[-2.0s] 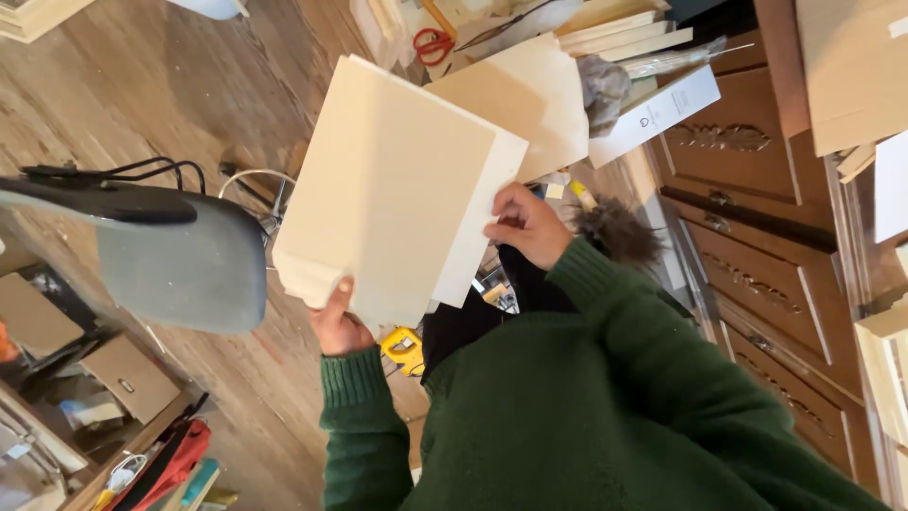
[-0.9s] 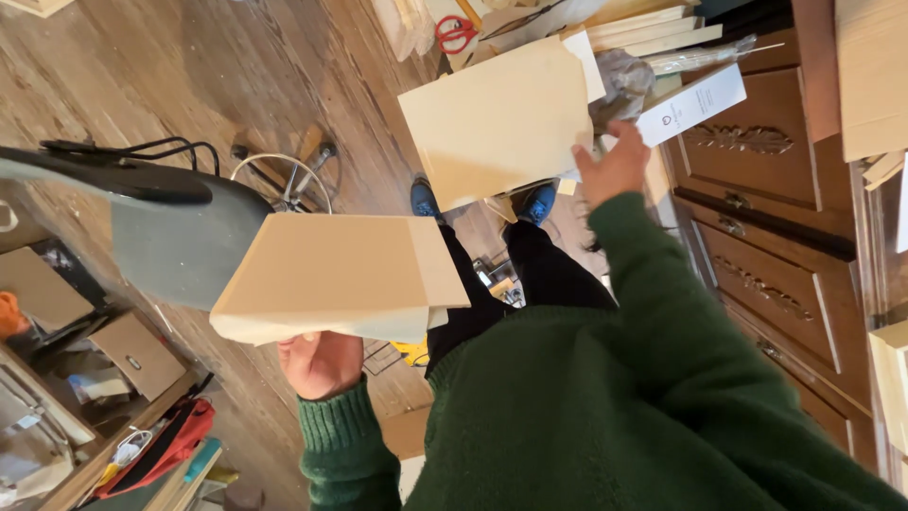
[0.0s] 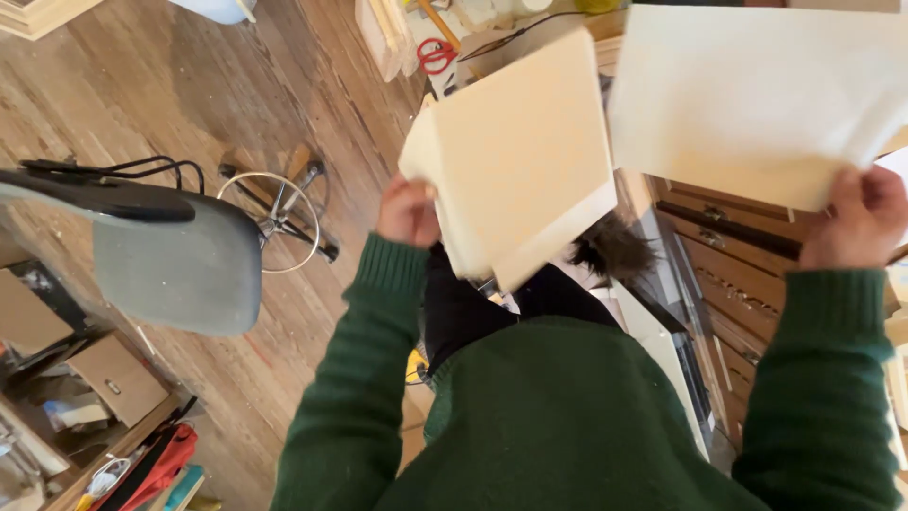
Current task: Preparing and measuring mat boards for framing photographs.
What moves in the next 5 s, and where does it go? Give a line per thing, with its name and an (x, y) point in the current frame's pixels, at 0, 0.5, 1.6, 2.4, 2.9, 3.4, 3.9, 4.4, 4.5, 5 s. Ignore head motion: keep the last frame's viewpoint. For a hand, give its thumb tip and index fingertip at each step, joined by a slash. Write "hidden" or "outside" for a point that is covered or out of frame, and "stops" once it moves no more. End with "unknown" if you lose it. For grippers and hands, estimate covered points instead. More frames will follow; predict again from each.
stack of beige sheets: (514, 159) (468, 143) (468, 143) hidden hidden hidden hidden hidden hidden hidden
cream paper sheet: (759, 102) (686, 66) outside outside outside outside outside outside outside outside
left hand: (431, 192)/(438, 155) (376, 189)/(367, 179) (96, 510)/(89, 499) outside outside outside outside outside outside outside
right hand: (847, 173)/(853, 171) (892, 151)/(869, 174) (31, 466)/(26, 448) outside outside outside outside outside outside outside

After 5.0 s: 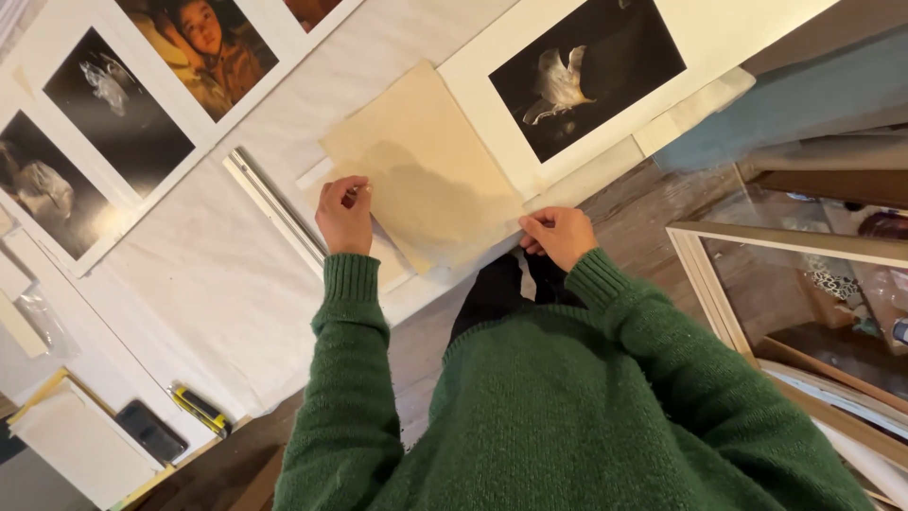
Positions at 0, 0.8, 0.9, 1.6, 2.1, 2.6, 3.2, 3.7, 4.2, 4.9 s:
cream paper sheet: (423, 165) (420, 166) (419, 166) (420, 167) (422, 170) (436, 184) (444, 180) (471, 156) stops
metal ruler: (284, 220) (284, 220) (284, 220) (284, 220) (284, 220) (284, 220) (284, 220) (284, 220) (287, 229) (308, 236)
long white-bordered flower photo print: (567, 88) (567, 88) (567, 88) (567, 88) (567, 88) (567, 88) (567, 88) (567, 88) (550, 89) (606, 44)
left hand: (367, 188)/(363, 183) (368, 188)/(366, 182) (368, 189)/(367, 182) (369, 189)/(368, 184) (369, 184)/(359, 170) (455, 144)/(437, 96) (452, 126)/(432, 64) (369, 243)/(324, 226) (353, 239)/(317, 242) (382, 221)/(365, 227)
right hand: (524, 221)/(525, 225) (519, 213)/(525, 228) (518, 213)/(526, 229) (519, 208)/(525, 226) (515, 207)/(527, 232) (515, 204)/(525, 229) (515, 203)/(524, 230) (652, 185)/(648, 199) outside outside

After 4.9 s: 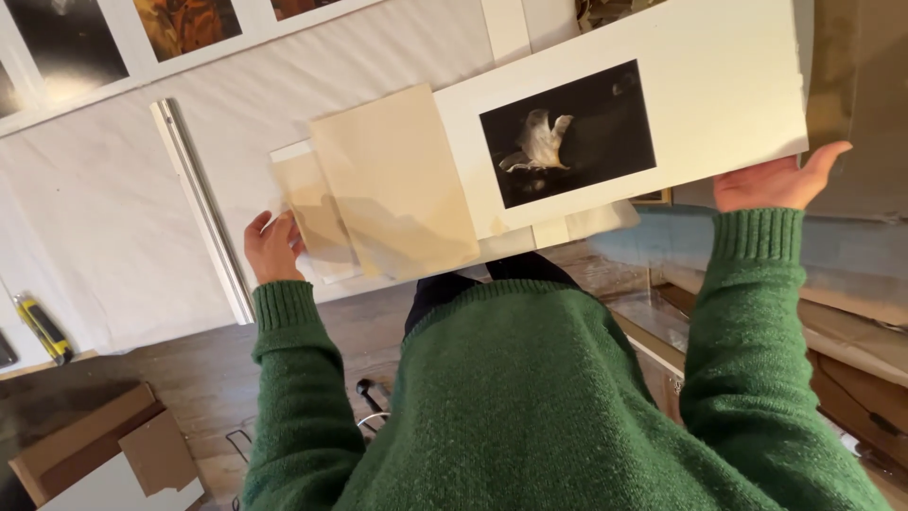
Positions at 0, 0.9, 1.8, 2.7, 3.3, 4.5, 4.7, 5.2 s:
long white-bordered flower photo print: (546, 139) (558, 138) (542, 168) (539, 160) (541, 155) (544, 151) stops
narrow white mat board strip: (506, 31) (506, 31) (501, 271) (476, 278) (470, 281) (469, 280) (470, 280) (411, 67)
left hand: (283, 218)/(267, 216) (316, 226)/(304, 225) (308, 262)/(301, 225) (306, 250)/(305, 221) (294, 246)/(292, 222) (283, 241)/(279, 224) (280, 238)/(277, 226) (231, 260)/(205, 249)
right hand: (852, 147)/(776, 107) (544, 243)/(573, 223) (518, 287)/(523, 278) (493, 291)/(497, 282) (487, 291)/(488, 281) (488, 289)/(488, 280) (489, 288)/(489, 280) (523, 279)/(522, 278)

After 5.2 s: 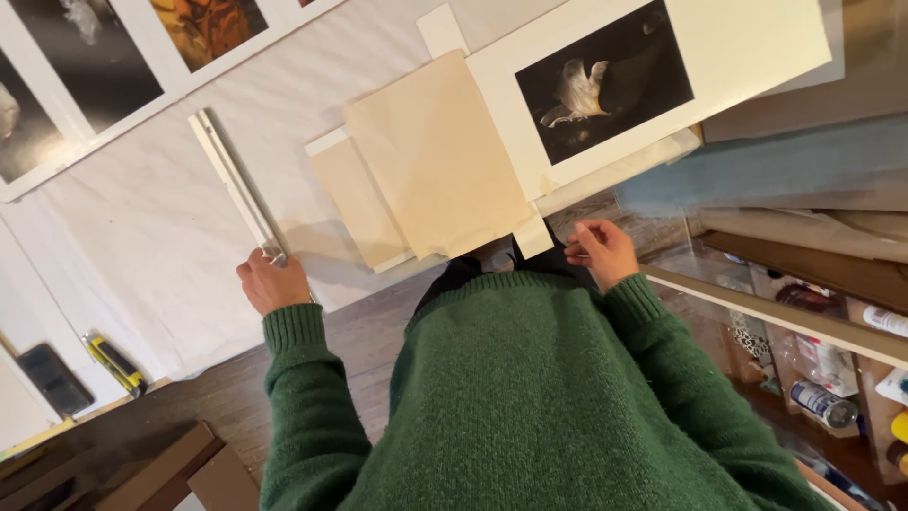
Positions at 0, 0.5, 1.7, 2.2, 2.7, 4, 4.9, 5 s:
metal ruler: (244, 202) (251, 171) (461, 122) (461, 122) (461, 122) (479, 141) stops
yellow and black utility knife: (115, 363) (115, 363) (115, 363) (115, 363) (115, 363) (557, 268) (522, 290) (521, 298)
left hand: (287, 260)/(260, 253) (295, 231)/(288, 232) (513, 195)/(507, 190) (511, 240)/(501, 233) (158, 323)/(138, 315) (466, 142)/(453, 88) (481, 114)/(459, 53) (481, 114)/(458, 51)
right hand: (581, 227)/(578, 229) (519, 262)/(518, 251) (472, 240)/(495, 176) (433, 311)/(404, 287) (329, 315)/(333, 305) (543, 269)/(564, 259) (532, 248)/(543, 241) (532, 249)/(541, 242)

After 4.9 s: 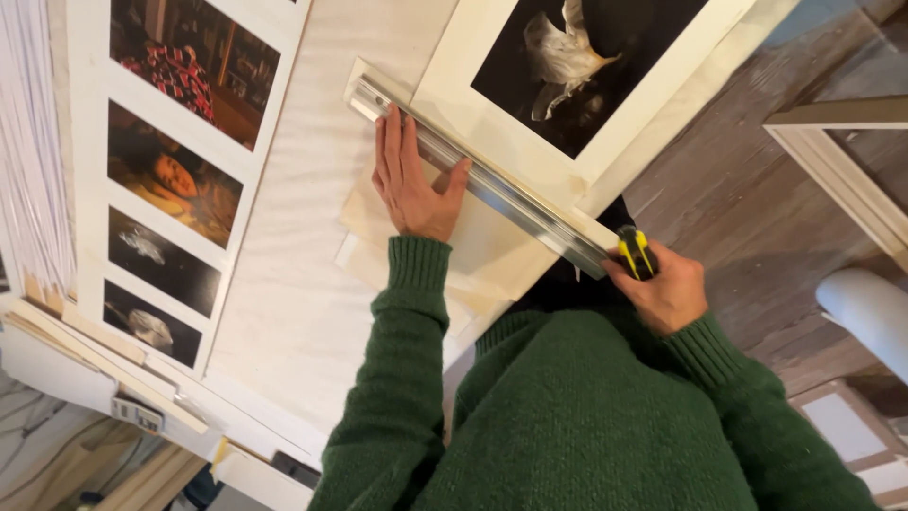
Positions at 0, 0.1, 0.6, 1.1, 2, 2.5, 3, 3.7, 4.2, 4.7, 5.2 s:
cream paper sheet: (471, 238) (471, 238) (471, 238) (471, 238) (471, 238) (471, 238) (471, 238) (471, 238) (471, 238) (471, 238) (449, 221)
yellow and black utility knife: (637, 253) (640, 261) (654, 286) (668, 293) (666, 280) (647, 279) (649, 276) (647, 278) (646, 277) (640, 270) (620, 287)
left hand: (469, 159)/(407, 117) (469, 158)/(406, 115) (465, 157)/(400, 113) (464, 154)/(400, 111) (468, 155)/(402, 112) (472, 152)/(405, 108) (472, 153)/(403, 109) (472, 153)/(404, 110) (472, 153)/(405, 110) (509, 248)/(487, 228) (543, 277)/(525, 254)
right hand: (609, 265)/(620, 247) (609, 266)/(618, 248) (605, 263)/(612, 250) (605, 263)/(614, 252) (605, 262)/(615, 253) (611, 260)/(620, 251) (613, 259)/(624, 250) (611, 260)/(621, 251) (612, 261)/(622, 252) (608, 268)/(618, 259) (598, 294)/(608, 283)

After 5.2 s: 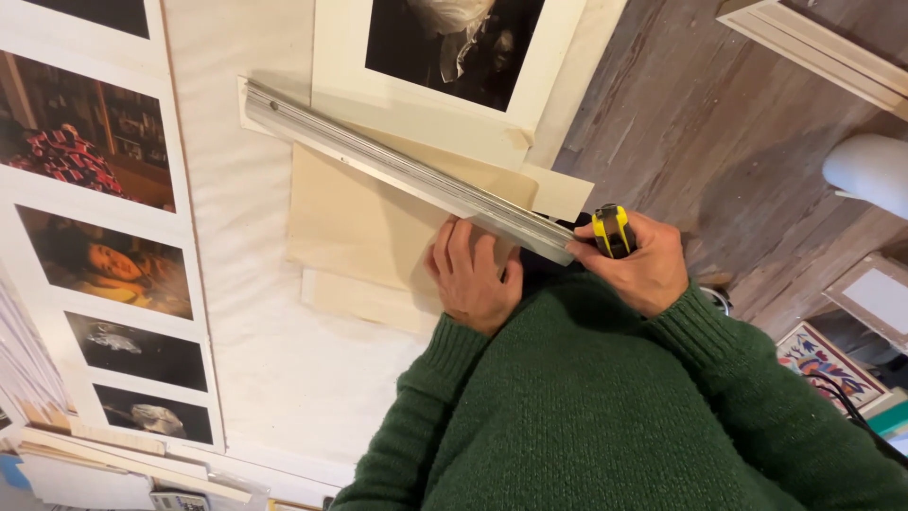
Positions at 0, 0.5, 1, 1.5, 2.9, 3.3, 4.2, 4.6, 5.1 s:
cream paper sheet: (397, 220) (398, 224) (398, 224) (405, 214) (415, 231) stops
metal ruler: (409, 170) (400, 183) (399, 181) (408, 152) (410, 148) stops
yellow and black utility knife: (613, 231) (601, 265) (595, 264) (606, 191) (611, 188) (613, 188) (618, 187) stops
left hand: (515, 248)/(486, 230) (477, 254)/(472, 232) (524, 230)/(502, 220) (518, 241)/(515, 224) (409, 151)/(367, 119) (408, 152)/(363, 123) (307, 112)/(253, 96) stops
right hand: (577, 249)/(584, 234) (562, 278)/(574, 260) (560, 275)/(570, 258) (578, 206)/(588, 189) (580, 200)/(591, 184) stops

